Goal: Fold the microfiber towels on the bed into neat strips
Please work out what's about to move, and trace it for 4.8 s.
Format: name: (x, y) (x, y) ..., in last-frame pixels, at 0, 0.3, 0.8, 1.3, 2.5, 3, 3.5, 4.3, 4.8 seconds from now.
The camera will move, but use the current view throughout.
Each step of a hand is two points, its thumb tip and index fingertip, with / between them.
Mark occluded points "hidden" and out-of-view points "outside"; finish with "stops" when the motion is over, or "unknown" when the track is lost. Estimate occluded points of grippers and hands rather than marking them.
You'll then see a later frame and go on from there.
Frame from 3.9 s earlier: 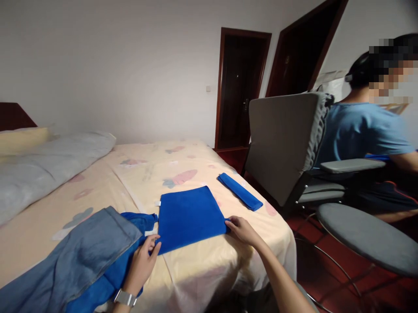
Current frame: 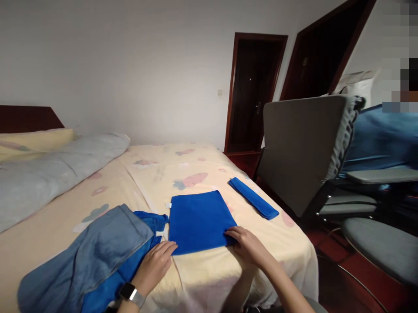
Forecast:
left hand: (169, 254)/(180, 246) (170, 234)/(174, 228) (173, 233)/(170, 232) (173, 237)/(172, 235) (194, 248)/(202, 234) (181, 251)/(192, 241) (201, 247)/(207, 231) (186, 251)/(193, 237) (202, 238)/(205, 226)
right hand: (240, 244)/(223, 234) (233, 222)/(227, 218) (232, 221)/(231, 224) (240, 221)/(236, 223) (202, 245)/(195, 232) (232, 237)/(224, 227) (200, 247)/(193, 235) (236, 242)/(226, 225) (208, 232)/(202, 223)

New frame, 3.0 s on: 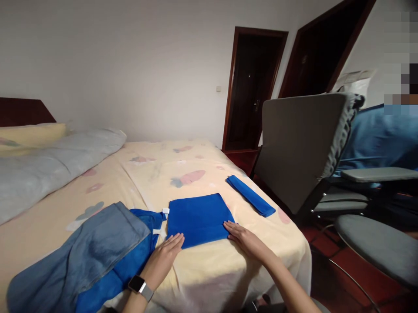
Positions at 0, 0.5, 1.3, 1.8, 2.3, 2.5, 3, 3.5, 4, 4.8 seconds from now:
left hand: (178, 249)/(190, 239) (199, 246)/(205, 229) (183, 249)/(191, 235) (200, 237)/(203, 225) (195, 215)/(192, 206) (189, 206)/(186, 198) (192, 211)/(193, 203) (183, 207)/(185, 199) (187, 246)/(192, 236) (172, 222)/(170, 216)
right hand: (230, 235)/(222, 225) (197, 246)/(191, 234) (234, 240)/(224, 223) (205, 230)/(200, 221) (206, 211)/(206, 203) (209, 203)/(210, 196) (202, 205)/(200, 197) (211, 203)/(207, 200) (220, 237)/(212, 227) (229, 212)/(228, 205)

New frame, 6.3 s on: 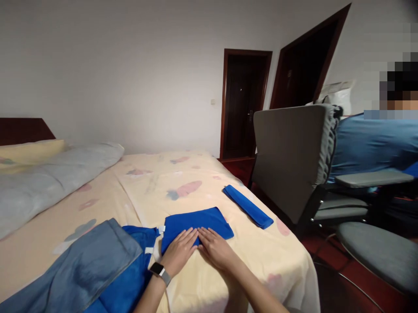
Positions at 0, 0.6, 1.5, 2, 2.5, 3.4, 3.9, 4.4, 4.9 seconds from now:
bright blue microfiber towel: (197, 226) (194, 228) (195, 227) (196, 225) (194, 228) (195, 228) (195, 228) (198, 242) (197, 241)
left hand: (195, 247)/(200, 233) (175, 252)/(185, 243) (178, 251)/(185, 240) (192, 248)/(197, 235) (173, 250)/(182, 241) (176, 251)/(183, 241) (163, 253)/(174, 239) (165, 254)/(169, 247) (168, 243)/(165, 233)
right hand: (201, 244)/(196, 231) (226, 236)/(218, 229) (226, 237)/(219, 228) (197, 246)/(191, 232) (226, 237)/(218, 228) (211, 243)/(203, 233) (229, 238)/(218, 226) (237, 243)/(227, 235) (229, 238)/(228, 229)

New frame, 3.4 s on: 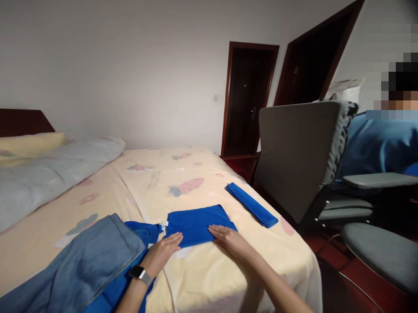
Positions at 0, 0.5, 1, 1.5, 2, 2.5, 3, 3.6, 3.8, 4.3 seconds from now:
bright blue microfiber towel: (199, 225) (198, 225) (202, 239) (202, 238) (199, 243) (201, 240) (199, 234) (199, 223) (198, 221) (212, 217)
left hand: (179, 247)/(187, 237) (167, 249)/(178, 236) (169, 251)/(172, 243) (172, 239)/(168, 229) (178, 247)/(182, 241) (188, 255)/(196, 240) (174, 241)/(179, 233) (183, 234)/(187, 224) (175, 232)/(183, 222) (180, 225)/(189, 215)
right hand: (215, 241)/(207, 230) (233, 236)/(222, 223) (242, 241)/(231, 233) (235, 236)/(233, 227) (227, 239)/(220, 229) (215, 251)/(207, 234) (232, 238)/(222, 226) (219, 228)/(211, 214) (220, 226)/(213, 213) (245, 220)/(235, 208)

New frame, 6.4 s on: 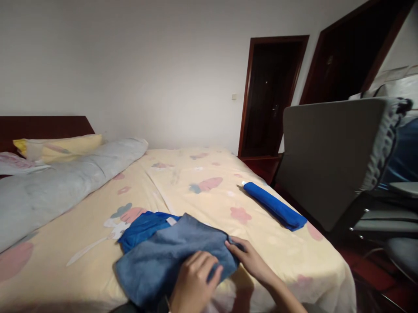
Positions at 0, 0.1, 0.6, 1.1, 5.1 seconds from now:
gray-blue microfiber towel: (175, 261) (208, 265) (239, 271) (239, 269) (229, 253)
crumpled pile of blue towels: (144, 230) (144, 230) (154, 245) (134, 236) (125, 236)
left hand: (214, 264)/(218, 265) (185, 244)/(188, 244) (162, 236)/(145, 228) (140, 230)/(131, 223) unknown
right hand: (235, 239)/(232, 241) (249, 232)/(244, 234) (266, 227)/(262, 230) (264, 226)/(260, 226) (285, 265)/(280, 267)

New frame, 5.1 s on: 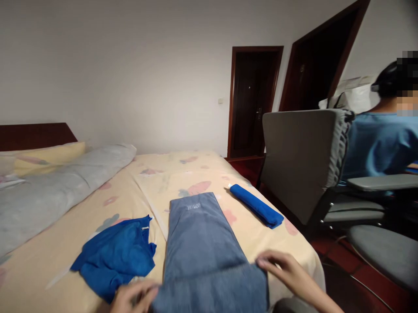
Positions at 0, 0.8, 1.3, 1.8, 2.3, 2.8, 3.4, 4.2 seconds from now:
gray-blue microfiber towel: (204, 261) (197, 228) (196, 217) (214, 267) (201, 241) (202, 248) stops
right hand: (260, 264)/(257, 266) (208, 191)/(210, 192) (231, 186)/(229, 183) (284, 213)/(279, 205) (218, 197)/(220, 199) (219, 199)/(218, 197) (221, 230)/(220, 220) (225, 276)/(221, 254)

